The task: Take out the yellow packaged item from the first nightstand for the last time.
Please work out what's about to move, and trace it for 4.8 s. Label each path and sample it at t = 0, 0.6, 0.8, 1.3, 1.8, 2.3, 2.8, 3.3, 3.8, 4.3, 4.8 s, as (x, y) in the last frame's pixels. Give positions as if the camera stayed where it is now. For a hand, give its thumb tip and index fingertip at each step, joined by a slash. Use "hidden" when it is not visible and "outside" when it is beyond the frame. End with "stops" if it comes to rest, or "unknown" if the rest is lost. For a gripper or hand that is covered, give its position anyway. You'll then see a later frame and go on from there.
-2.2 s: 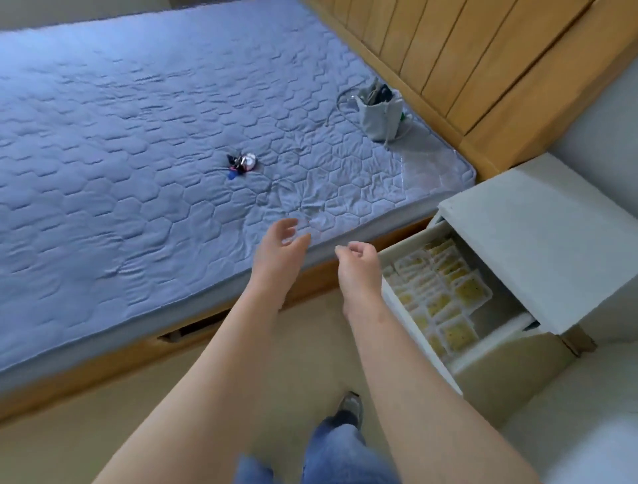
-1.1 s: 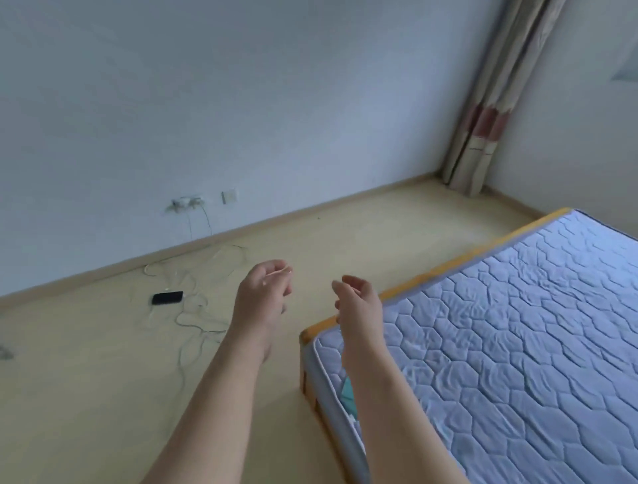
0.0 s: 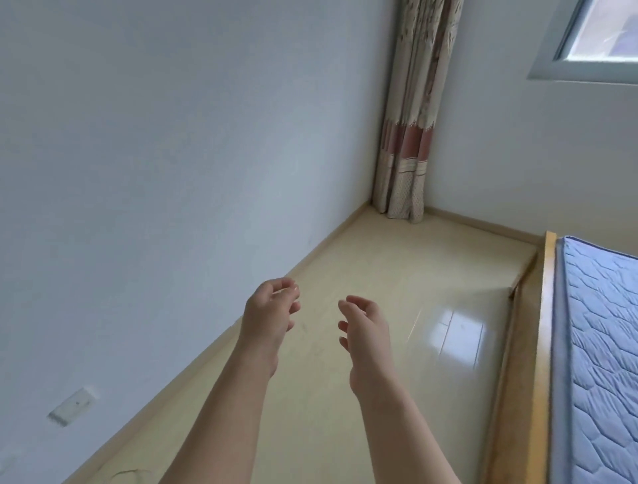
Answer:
left hand: (292, 288)/(298, 284) (361, 140)/(364, 137) (380, 124)/(383, 122) (457, 110)/(460, 107) (499, 102)/(501, 99) (567, 103)/(570, 101) outside outside outside outside outside
right hand: (341, 305)/(343, 298) (392, 150)/(393, 150) (412, 130)/(413, 130) (475, 118)/(476, 118) (512, 108)/(513, 110) (580, 109)/(581, 110) outside outside outside outside outside

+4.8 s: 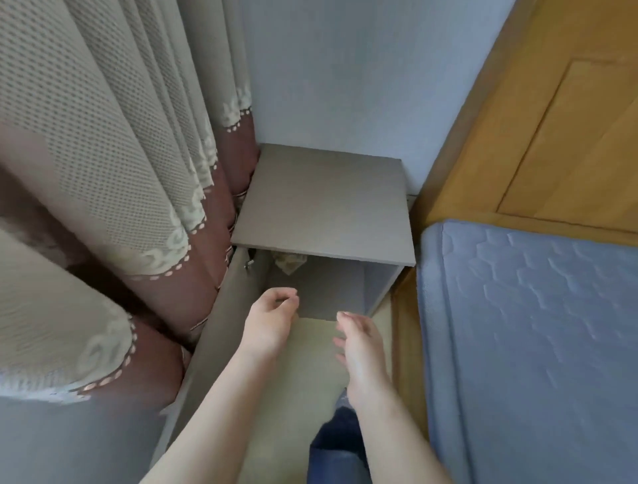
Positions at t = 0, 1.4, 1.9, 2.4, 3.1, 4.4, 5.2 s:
stack of yellow and white packets: (289, 262) (289, 262) (290, 256) (292, 264) (293, 272) (293, 277) (305, 290)
left hand: (294, 299)/(300, 292) (290, 279)/(288, 268) (307, 284)/(296, 268) (299, 290)/(296, 280) (303, 297)/(300, 281) (296, 294)/(289, 277) (302, 292)/(293, 278)
right hand: (337, 317)/(337, 318) (314, 287)/(317, 281) (311, 292)/(316, 279) (318, 285)/(322, 274) (317, 288)/(321, 276) (297, 276)/(298, 263) (319, 283)/(318, 276)

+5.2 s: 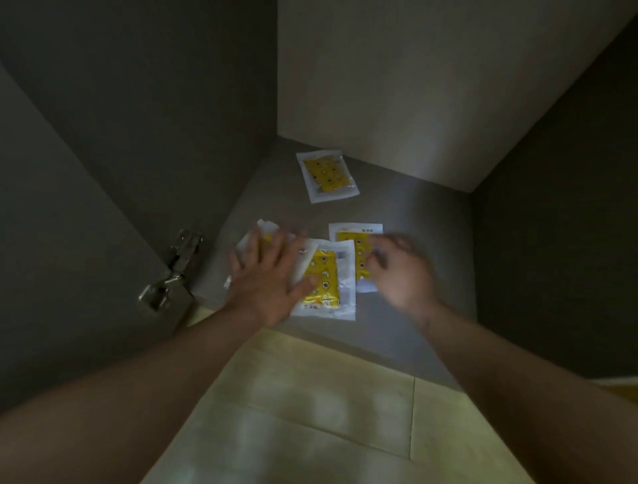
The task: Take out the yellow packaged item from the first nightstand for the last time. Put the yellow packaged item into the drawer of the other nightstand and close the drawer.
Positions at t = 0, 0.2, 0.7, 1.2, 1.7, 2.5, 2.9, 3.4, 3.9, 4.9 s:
stack of yellow and white packets: (321, 267) (317, 271) (320, 270) (334, 259) (337, 265) (322, 267) (318, 278) (337, 264) (355, 312) hidden
left hand: (312, 270)/(294, 226) (314, 294)/(311, 246) (315, 300)/(309, 245) (321, 284)/(301, 238) (290, 271)/(259, 241) (311, 280)/(316, 256) (300, 281)/(297, 264) (339, 250)/(305, 242) (331, 296)/(330, 296) unknown
right hand: (365, 253)/(364, 236) (342, 229)/(343, 205) (323, 209)/(340, 187) (377, 271)/(397, 251) (382, 260)/(409, 254) (323, 275)/(334, 252) (320, 282)/(331, 264) (330, 262)/(337, 247) (335, 310)/(331, 279) unknown

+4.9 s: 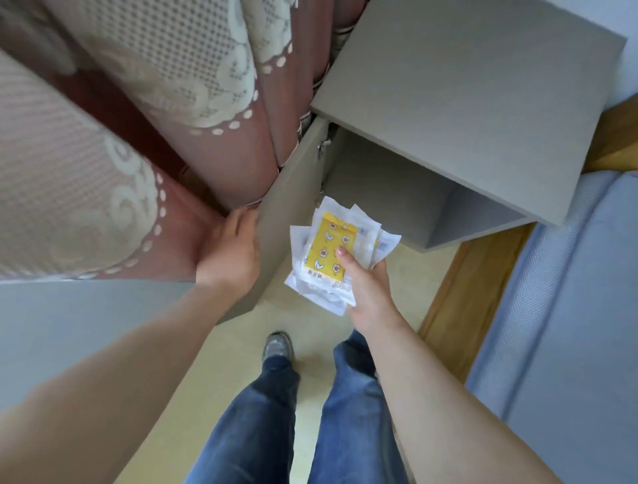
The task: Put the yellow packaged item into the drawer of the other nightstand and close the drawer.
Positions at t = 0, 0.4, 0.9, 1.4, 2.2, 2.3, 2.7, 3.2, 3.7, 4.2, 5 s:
stack of yellow and white packets: (336, 253) (364, 301) (467, 330) (529, 305) outside outside hidden hidden hidden hidden hidden
gray nightstand door: (279, 215) (275, 222) (363, 220) (408, 187) outside outside hidden hidden hidden hidden hidden
left hand: (251, 236)/(250, 216) (245, 250)/(240, 241) (406, 257)/(398, 254) (470, 208)/(460, 205) outside outside unknown
right hand: (330, 249)/(341, 241) (361, 297)/(372, 283) (467, 324)/(476, 312) (536, 297)/(540, 291) outside outside unknown

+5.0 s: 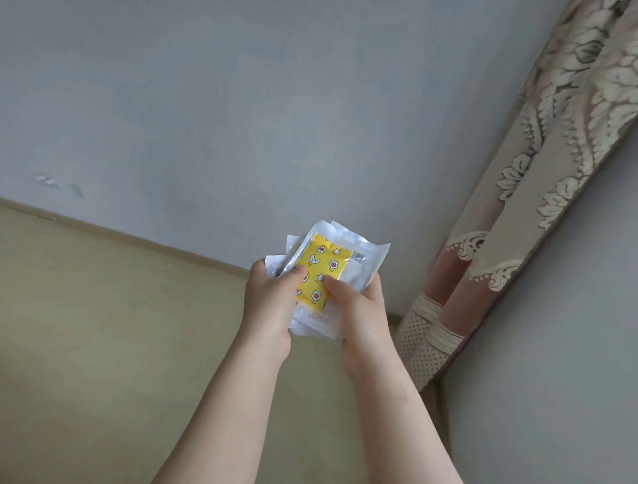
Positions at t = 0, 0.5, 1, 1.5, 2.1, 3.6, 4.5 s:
stack of yellow and white packets: (325, 276) (177, 183) outside outside outside outside hidden
left hand: (299, 265)/(294, 254) (155, 181)/(147, 179) outside outside outside outside unknown
right hand: (319, 277)/(328, 255) (171, 182)/(174, 169) outside outside outside outside unknown

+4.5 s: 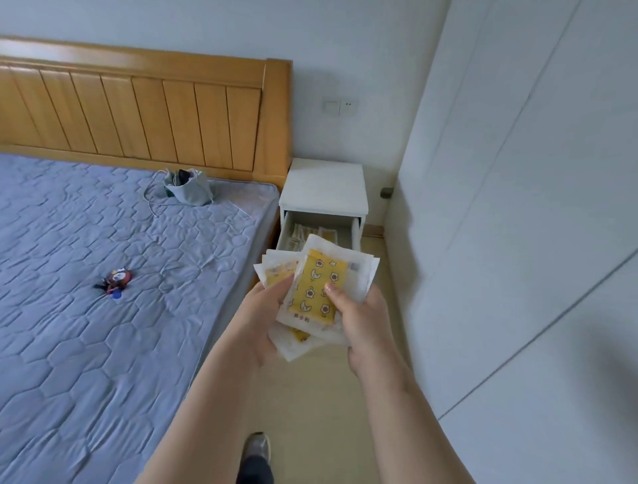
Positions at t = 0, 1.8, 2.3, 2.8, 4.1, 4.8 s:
stack of yellow and white packets: (317, 292) (314, 230) (314, 231) (313, 232) (326, 231) (333, 238)
left hand: (300, 270)/(312, 275) (306, 223)/(304, 220) unknown
right hand: (321, 282)/(329, 273) (333, 231)/(333, 230) unknown

